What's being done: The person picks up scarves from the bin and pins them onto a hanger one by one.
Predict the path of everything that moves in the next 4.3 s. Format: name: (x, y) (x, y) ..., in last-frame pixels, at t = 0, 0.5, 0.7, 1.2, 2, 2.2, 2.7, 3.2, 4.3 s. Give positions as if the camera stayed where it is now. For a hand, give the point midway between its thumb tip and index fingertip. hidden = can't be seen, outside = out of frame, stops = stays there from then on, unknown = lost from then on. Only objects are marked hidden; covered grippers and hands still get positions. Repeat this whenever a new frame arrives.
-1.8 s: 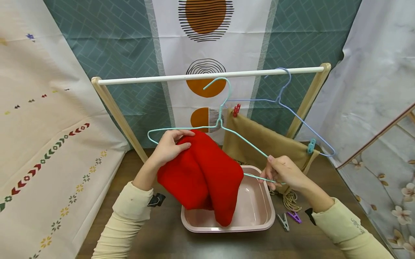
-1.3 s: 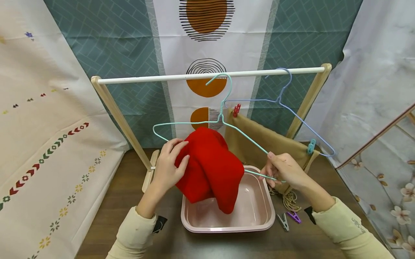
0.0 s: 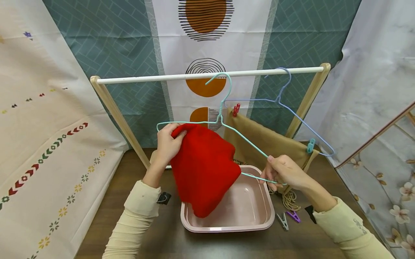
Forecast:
red scarf: (203, 167) (197, 178) (197, 174) (201, 174) (198, 172) (194, 170) (193, 166) (199, 177) (200, 168)
mint green wire hanger: (220, 124) (211, 134) (214, 130) (215, 127) (215, 126) (214, 126) (214, 125) (214, 128) (217, 124)
left hand: (184, 129) (190, 132) (190, 132) (183, 136) (211, 168) (223, 177) (217, 167) (195, 147) (207, 156)

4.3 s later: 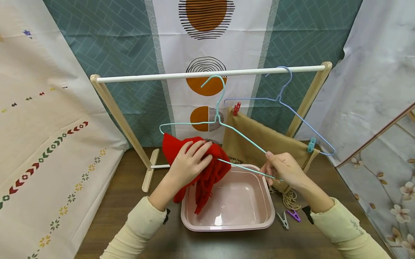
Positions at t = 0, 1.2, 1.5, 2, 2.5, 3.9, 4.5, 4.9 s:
red scarf: (200, 167) (212, 162) (207, 171) (204, 167) (203, 167) (206, 168) (207, 170) (206, 173)
mint green wire hanger: (217, 123) (210, 127) (213, 122) (217, 122) (220, 122) (219, 131) (224, 128) (221, 132)
left hand: (207, 155) (193, 136) (208, 155) (181, 149) (178, 155) (187, 137) (180, 147) (186, 150)
right hand: (268, 165) (259, 170) (264, 166) (268, 166) (272, 165) (267, 172) (271, 171) (268, 173)

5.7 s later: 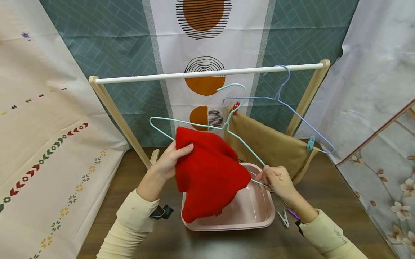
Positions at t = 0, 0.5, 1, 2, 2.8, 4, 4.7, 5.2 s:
red scarf: (209, 173) (206, 172) (209, 174) (211, 167) (206, 167) (217, 171) (215, 162) (218, 162)
mint green wire hanger: (226, 129) (222, 131) (218, 133) (227, 120) (223, 123) (214, 131) (222, 102) (214, 111)
left hand: (194, 145) (185, 139) (185, 139) (181, 161) (181, 128) (193, 135) (196, 197) (180, 150)
right hand: (264, 176) (269, 175) (270, 174) (275, 166) (273, 166) (258, 170) (270, 147) (270, 147)

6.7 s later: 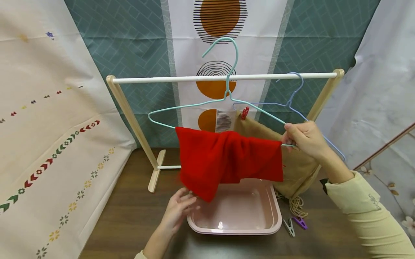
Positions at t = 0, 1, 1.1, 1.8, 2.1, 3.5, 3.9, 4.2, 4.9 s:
red scarf: hidden (219, 164) (219, 164) (220, 166) (220, 167) (224, 174) (225, 174) (227, 176) (228, 178)
mint green wire hanger: (228, 100) (232, 115) (231, 114) (230, 100) (230, 99) (237, 106) (236, 110) (235, 111) (232, 115)
right hand: (284, 135) (269, 151) (272, 150) (277, 136) (277, 133) (288, 137) (287, 139) (286, 138) (285, 142)

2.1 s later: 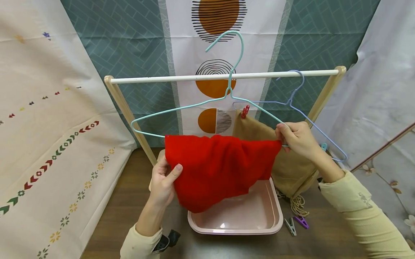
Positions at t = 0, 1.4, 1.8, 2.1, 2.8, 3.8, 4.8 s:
red scarf: (219, 168) (224, 175) (224, 175) (227, 177) (228, 178) (234, 181) (235, 174)
mint green wire hanger: (229, 99) (237, 106) (236, 109) (234, 111) (231, 115) (237, 118) (237, 110)
left hand: (180, 160) (167, 148) (161, 156) (168, 162) (168, 159) (165, 144) (165, 135)
right hand: (277, 133) (288, 137) (288, 139) (286, 138) (286, 141) (293, 142) (308, 144)

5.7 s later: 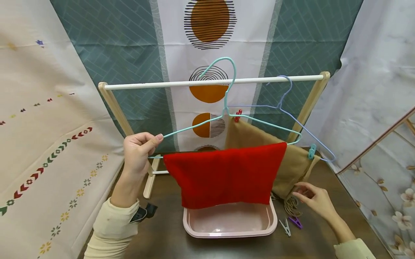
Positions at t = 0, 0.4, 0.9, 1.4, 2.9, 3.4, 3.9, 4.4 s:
red scarf: (226, 176) (227, 175) (231, 177) stops
purple clothespin: (296, 222) (296, 222) (295, 224) (299, 225) (291, 197) (285, 182) (272, 170) (253, 163)
left hand: (157, 142) (153, 145) (156, 145) (158, 147) (163, 147) stops
right hand: (294, 191) (293, 216) (292, 228) (295, 226) (288, 197) (282, 184) (269, 171) (251, 163)

